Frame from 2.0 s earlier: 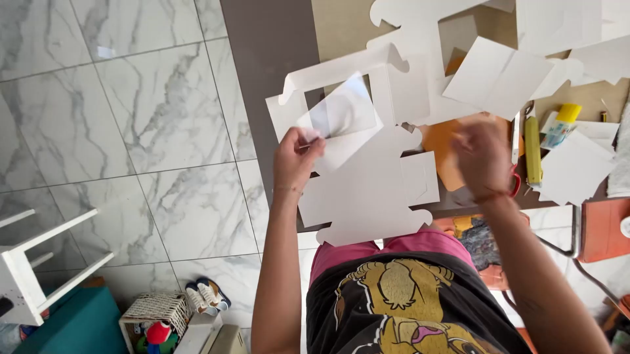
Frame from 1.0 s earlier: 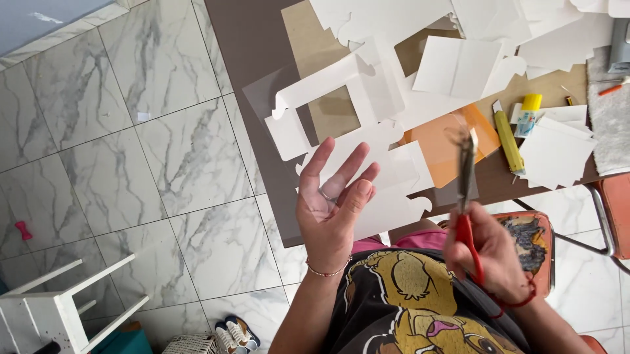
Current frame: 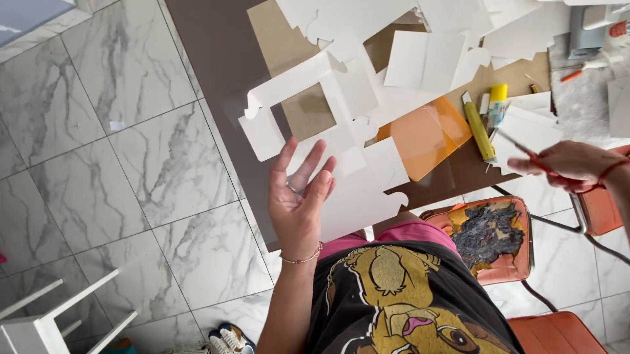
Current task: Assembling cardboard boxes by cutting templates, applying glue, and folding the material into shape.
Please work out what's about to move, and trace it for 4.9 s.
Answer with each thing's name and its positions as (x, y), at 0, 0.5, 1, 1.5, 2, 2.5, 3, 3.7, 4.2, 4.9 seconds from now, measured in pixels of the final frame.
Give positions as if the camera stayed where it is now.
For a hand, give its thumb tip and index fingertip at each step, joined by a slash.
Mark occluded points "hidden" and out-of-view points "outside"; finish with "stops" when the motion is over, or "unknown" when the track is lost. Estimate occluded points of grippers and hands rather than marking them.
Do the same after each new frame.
clear plastic sheet: (349, 143) (350, 147) (340, 145) (338, 147) (339, 147) (336, 146) (335, 146) (367, 145) (364, 147) (327, 164)
red-handled scissors: (534, 158) (513, 186) (415, 217) (405, 212) (403, 213) (400, 209) (400, 206) (419, 193) (429, 196) (445, 154)
left hand: (324, 174)/(296, 144) (342, 180)/(315, 145) (346, 190)/(313, 148) (346, 191)/(311, 150) (346, 189)/(312, 149) (343, 190)/(310, 149) (344, 190)/(312, 150) (379, 203)/(352, 159) (371, 197)/(343, 156) (309, 179)/(294, 164)
right hand: (510, 165)/(528, 184) (488, 204)/(547, 216) (434, 268)/(401, 242) (420, 259)/(396, 233) (416, 259)/(393, 235) (404, 257)/(390, 231) (384, 243)/(391, 229) (397, 221)/(396, 210) (406, 228)/(407, 216) (430, 173)/(451, 179)

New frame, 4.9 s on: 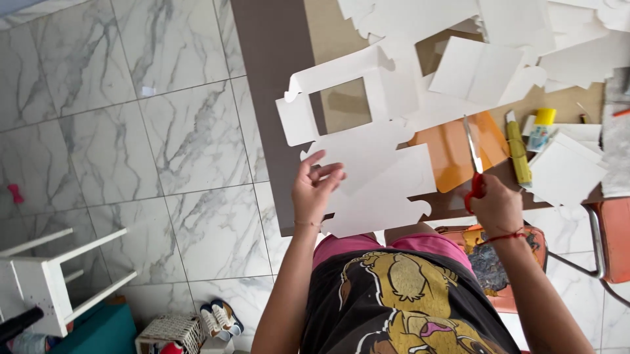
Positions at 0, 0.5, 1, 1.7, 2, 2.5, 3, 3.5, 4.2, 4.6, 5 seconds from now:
clear plastic sheet: (359, 160) (338, 109) (333, 99) (335, 100) (336, 101) (337, 101) (337, 101) (336, 101) (336, 101) (336, 99) (339, 103)
red-handled scissors: (477, 171) (474, 161) (459, 150) (459, 150) (459, 150) (459, 150) (459, 150) (459, 150) (459, 150) (459, 150) (465, 155)
left hand: (339, 171)/(325, 154) (315, 119)/(307, 107) (317, 110)/(298, 98) (312, 119)/(305, 100) (312, 119)/(306, 100) (312, 120)/(307, 100) (312, 120)/(306, 99) (311, 121)/(306, 99) (311, 121)/(306, 99) (315, 116)/(297, 101) (319, 119)/(318, 116)
right hand: (458, 188)/(478, 198) (469, 187)/(479, 168) (353, 117)/(349, 99) (374, 109)/(363, 91) (376, 106)/(363, 95) (378, 106)/(363, 96) (377, 106)/(363, 98) (378, 107)/(363, 98) (377, 106)/(363, 98) (379, 106)/(363, 98) (429, 121)/(424, 109)

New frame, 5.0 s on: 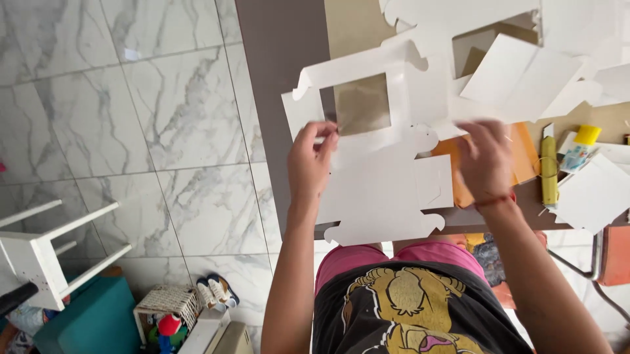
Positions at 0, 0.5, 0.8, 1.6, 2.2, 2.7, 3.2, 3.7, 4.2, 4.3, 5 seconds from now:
clear plastic sheet: (362, 116) (416, 201) (468, 199) (476, 218) (475, 221) (485, 218) (484, 218) (480, 213) (484, 209) (489, 208) (512, 201)
red-handled scissors: (495, 175) (501, 180) (499, 185) (510, 326) (517, 321) (542, 341) (536, 334) (508, 295) (504, 289) (504, 288) (516, 281)
left hand: (337, 134)/(335, 129) (397, 247)/(374, 237) (434, 274)/(410, 223) (456, 278)/(417, 216) (460, 276)/(427, 224) (467, 277)/(438, 224) (468, 278)/(440, 227) (465, 274)/(439, 221) (466, 270)/(440, 217) (471, 277)/(446, 219) (459, 263)/(437, 217)
right hand: (461, 137)/(459, 123) (486, 203)/(509, 187) (492, 210)/(505, 193) outside/(465, 315) outside/(469, 304) outside/(480, 316) outside/(475, 310) (467, 339)/(467, 297) (454, 318)/(464, 300) (457, 296)/(466, 302) (465, 289)/(474, 291)

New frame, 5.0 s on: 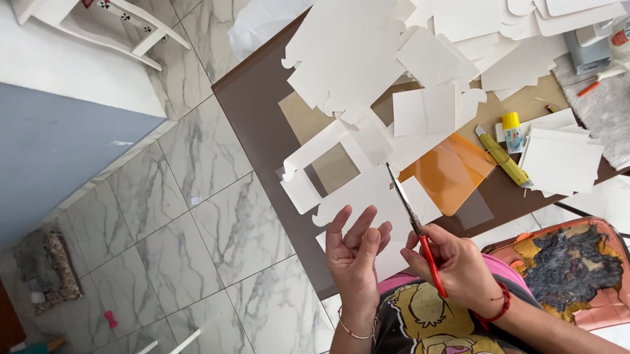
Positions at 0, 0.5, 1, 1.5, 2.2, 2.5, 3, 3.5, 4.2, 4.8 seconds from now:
clear plastic sheet: (386, 182) (387, 182) (393, 183) (392, 184) (341, 195) (327, 172) stops
red-handled scissors: (419, 232) (417, 228) (427, 213) (426, 207) (479, 174) (459, 177) (427, 172) stops
left hand: (372, 232)/(351, 210) (373, 232)/(351, 209) (389, 237)/(371, 213) (387, 238)/(371, 214) (323, 218)/(309, 213) (313, 187)/(306, 181) (312, 182)/(300, 178) (310, 185)/(302, 178) (306, 189)/(301, 178) (321, 185)/(310, 179)
right hand: (402, 255)/(411, 254) (399, 252)/(408, 252) (402, 237)/(411, 236) (407, 230)/(411, 236) (484, 199)/(487, 192) (467, 197)/(469, 181) (379, 172)/(367, 167) (351, 177)/(342, 164) stops

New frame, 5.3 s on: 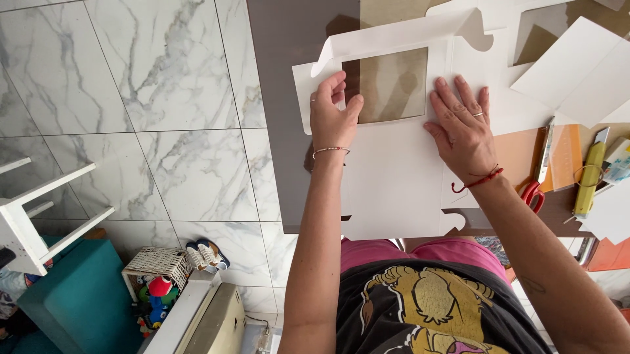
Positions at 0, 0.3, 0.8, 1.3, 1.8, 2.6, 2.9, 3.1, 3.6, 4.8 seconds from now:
clear plastic sheet: (386, 86) (386, 87) (384, 88) (383, 85) (384, 87) (384, 88) (383, 87) (384, 87) (384, 87) (414, 138)
left hand: (360, 100)/(341, 77) (352, 92)/(338, 67) (344, 89)/(338, 83) (346, 101)/(341, 74) (349, 103)/(343, 71) (343, 109)/(345, 72) (350, 109)/(343, 69) (351, 108)/(344, 71) (351, 109)/(345, 71) (365, 150)/(359, 146)
right hand: (423, 123)/(430, 94) (430, 119)/(433, 101) (425, 123)/(420, 114) (423, 118)/(416, 104) (427, 116)/(418, 104) (444, 114)/(438, 91) (427, 114)/(445, 80) (431, 112)/(447, 80) (434, 112)/(445, 82) (534, 164)/(540, 150)

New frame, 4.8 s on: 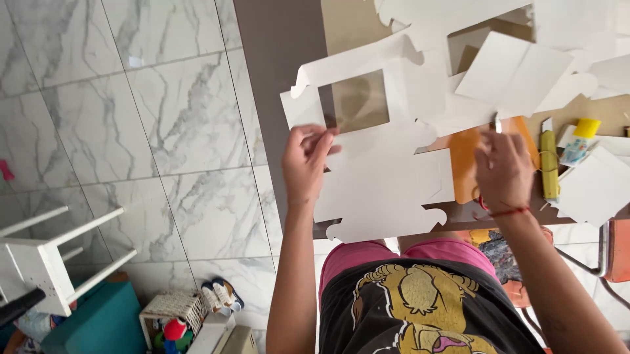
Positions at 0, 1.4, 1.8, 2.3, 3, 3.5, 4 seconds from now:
clear plastic sheet: (362, 123) (508, 293) (503, 270) (498, 264) (496, 262) (496, 255) (494, 257)
red-handled scissors: (491, 172) outside (507, 342) (500, 333) (485, 313) (480, 304) (478, 306)
left hand: (327, 136)/(322, 134) (505, 230)/(500, 222) (495, 216)/(490, 209) (488, 209)/(485, 206) (486, 209)/(483, 205) (490, 205)/(485, 199) (492, 213)/(487, 207)
right hand: (482, 147)/(483, 135) outside outside/(485, 344) outside/(480, 339) outside/(476, 332) (463, 347)/(472, 325) outside/(461, 318)

